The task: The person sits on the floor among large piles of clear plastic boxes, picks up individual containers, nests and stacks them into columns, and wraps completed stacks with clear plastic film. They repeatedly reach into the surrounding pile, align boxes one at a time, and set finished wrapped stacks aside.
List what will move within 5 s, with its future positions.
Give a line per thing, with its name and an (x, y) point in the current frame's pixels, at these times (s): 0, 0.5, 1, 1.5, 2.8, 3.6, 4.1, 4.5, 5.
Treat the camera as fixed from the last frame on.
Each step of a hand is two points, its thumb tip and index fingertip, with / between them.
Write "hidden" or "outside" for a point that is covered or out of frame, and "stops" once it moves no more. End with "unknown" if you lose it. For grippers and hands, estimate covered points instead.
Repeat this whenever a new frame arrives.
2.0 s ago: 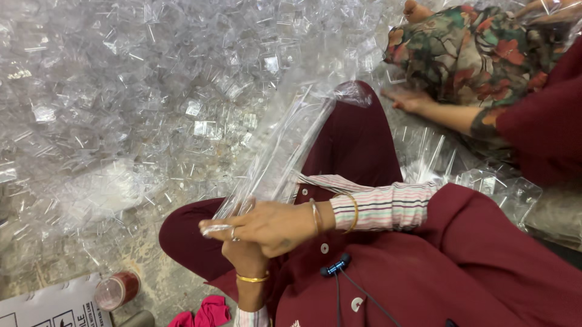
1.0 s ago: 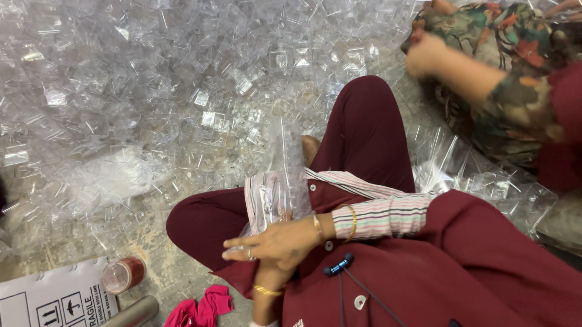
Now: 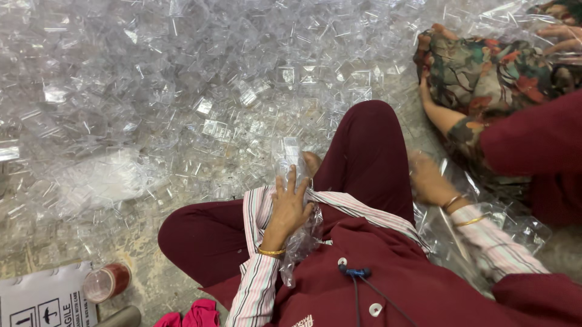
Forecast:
short stack of clear plastic boxes: hidden hidden hidden (287, 131) (279, 158) (284, 173) (285, 173) (285, 175) (283, 154)
left hand: (313, 206)/(306, 177) (315, 207)/(308, 179) (318, 209)/(311, 182) (299, 166)/(271, 143) (258, 152)/(249, 138) (289, 170)/(286, 162) (294, 172)/(290, 159) (296, 174)/(290, 162) (264, 159)/(244, 134)
right hand: (409, 192)/(398, 161) (372, 134)/(364, 107) (347, 100)/(334, 81) (284, 120)/(281, 110) (286, 173)/(276, 145) (295, 198)/(277, 173) (296, 197)/(277, 171) (295, 198)/(276, 175) (285, 171)/(280, 128)

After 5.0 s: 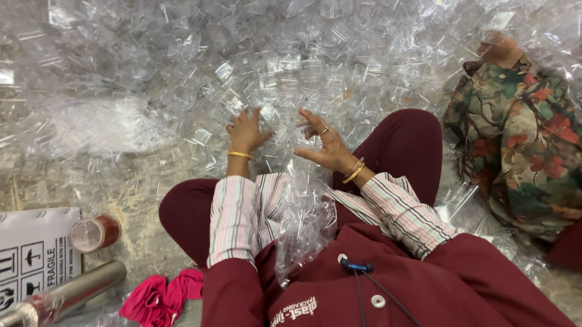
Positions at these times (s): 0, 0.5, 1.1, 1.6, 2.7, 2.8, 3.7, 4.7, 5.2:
short stack of clear plastic boxes: (298, 136) (297, 129) (293, 124) (304, 131) (286, 132) (287, 131) (293, 131) (281, 138) (287, 141)
left hand: (273, 134)/(258, 104) (271, 143)/(246, 124) (290, 132)/(276, 107) (250, 104)/(233, 86) (267, 113)/(285, 114) (273, 111)/(291, 110) (252, 109)/(226, 80) (264, 126)/(228, 95) (293, 158)/(273, 124)
right hand: (296, 154)/(301, 108) (302, 142)/(304, 109) (305, 132)/(305, 107) (314, 126)/(309, 106) (293, 159)/(299, 107) (293, 161)/(301, 107) (290, 140)/(291, 112) (292, 159)/(283, 124) (312, 151)/(319, 103)

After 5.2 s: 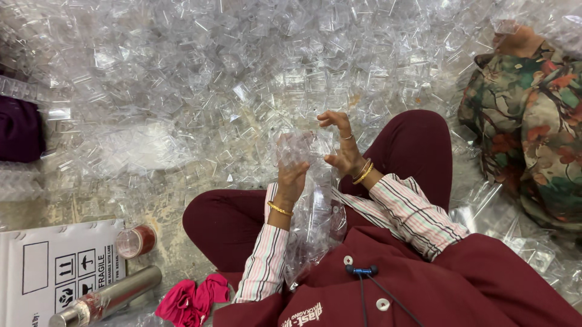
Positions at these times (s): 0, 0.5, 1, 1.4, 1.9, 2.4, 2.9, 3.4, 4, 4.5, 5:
short stack of clear plastic boxes: (298, 150) (165, 192) (167, 243) stops
stack of clear plastic boxes: hidden hidden hidden hidden (311, 120) (310, 103) (305, 121) (305, 120) (306, 118) (306, 112) (304, 118)
left hand: (309, 165)/(288, 134) (187, 195)/(175, 189) (187, 221)/(161, 238) (154, 244)/(119, 274) (312, 130)/(299, 102) (290, 91)/(289, 80) (319, 128)/(316, 112) (328, 131)/(324, 117) (324, 128)/(321, 121) (323, 126)/(317, 109) (310, 120)/(310, 109)
right hand: (324, 158)/(328, 111) (308, 139)/(317, 102) (333, 124)/(333, 91) (338, 108)/(327, 95) (325, 109)/(308, 102) (318, 120)/(333, 78) (304, 147)/(326, 88) (305, 151)/(330, 94) (302, 135)/(324, 91) (303, 117)/(321, 92) (299, 123)/(312, 93)

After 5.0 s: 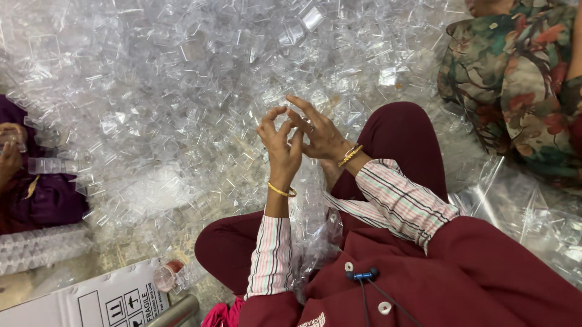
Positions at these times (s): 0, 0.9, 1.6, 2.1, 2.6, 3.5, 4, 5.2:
stack of clear plastic boxes: (293, 132) (296, 126) (291, 133) hidden hidden hidden (308, 144) (292, 136)
left hand: (300, 132)/(298, 122) (284, 115)/(265, 93) (276, 136)/(263, 121) (240, 179)/(210, 179) (121, 259)/(65, 274) (278, 168)/(275, 156) (273, 161)/(259, 147) (280, 128)/(258, 108)
right hand: (291, 137)/(289, 110) (296, 133)/(309, 91) (301, 119)/(294, 115) (323, 90)/(315, 89) (319, 110)/(317, 96) (326, 83)/(326, 52) (304, 149)/(301, 131) (309, 128)/(297, 114)

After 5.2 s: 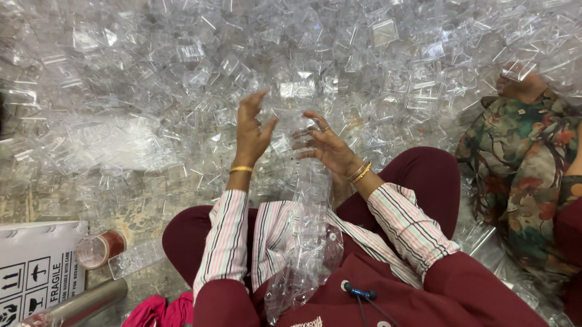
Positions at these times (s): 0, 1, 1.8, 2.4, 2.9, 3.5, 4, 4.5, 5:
stack of clear plastic boxes: (293, 134) (293, 121) (298, 103) (288, 122) (288, 129) (286, 130) (314, 152) (304, 140) (353, 139)
left hand: (280, 121)/(266, 92) (288, 113)/(284, 83) (273, 85)/(277, 84) (280, 106)/(278, 102) (218, 93)/(213, 87) (248, 104)/(249, 97) (278, 140)/(241, 105) (326, 192)/(290, 160) (178, 198)/(134, 200)
right hand: (316, 133)/(304, 114) (291, 142)/(299, 103) (302, 119)/(318, 89) (296, 131)/(298, 100) (301, 132)/(295, 105) (305, 148)/(296, 111) (330, 132)/(301, 119) (329, 126)/(291, 127) (372, 127)/(345, 114)

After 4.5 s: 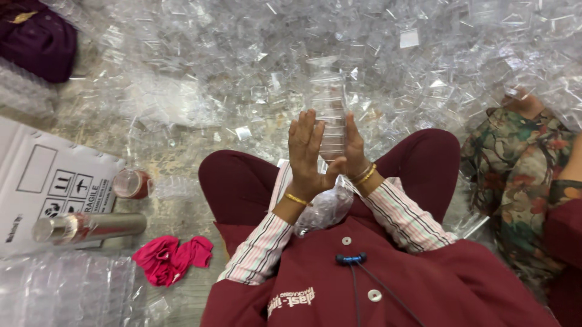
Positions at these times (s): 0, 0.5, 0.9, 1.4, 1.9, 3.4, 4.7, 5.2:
long clear plastic sleeve bag: (326, 202) (326, 202) (326, 202) (326, 202) (326, 202) (325, 178) (288, 174) (281, 173)
short stack of clear plastic boxes: (175, 187) (175, 187) (183, 185) (158, 180) (237, 165) (165, 267) (232, 256) (256, 200)
stack of clear plastic boxes: (329, 116) (370, 128) (370, 129) (361, 136) (300, 173) (226, 232) (262, 198) (282, 152)
left hand: (342, 158)/(318, 122) (212, 148)/(175, 142) (203, 174)/(159, 191) (186, 171)/(151, 175) (257, 190)/(254, 160) (242, 234)/(232, 215) (214, 273)/(226, 246) (246, 235)/(245, 224)
right hand: (351, 113)/(318, 109) (389, 118)/(366, 106) (392, 133)/(380, 105) (368, 155)/(375, 118) (316, 198)/(310, 174) (322, 216)/(308, 210) (258, 224)/(235, 211) (246, 246)/(210, 230)

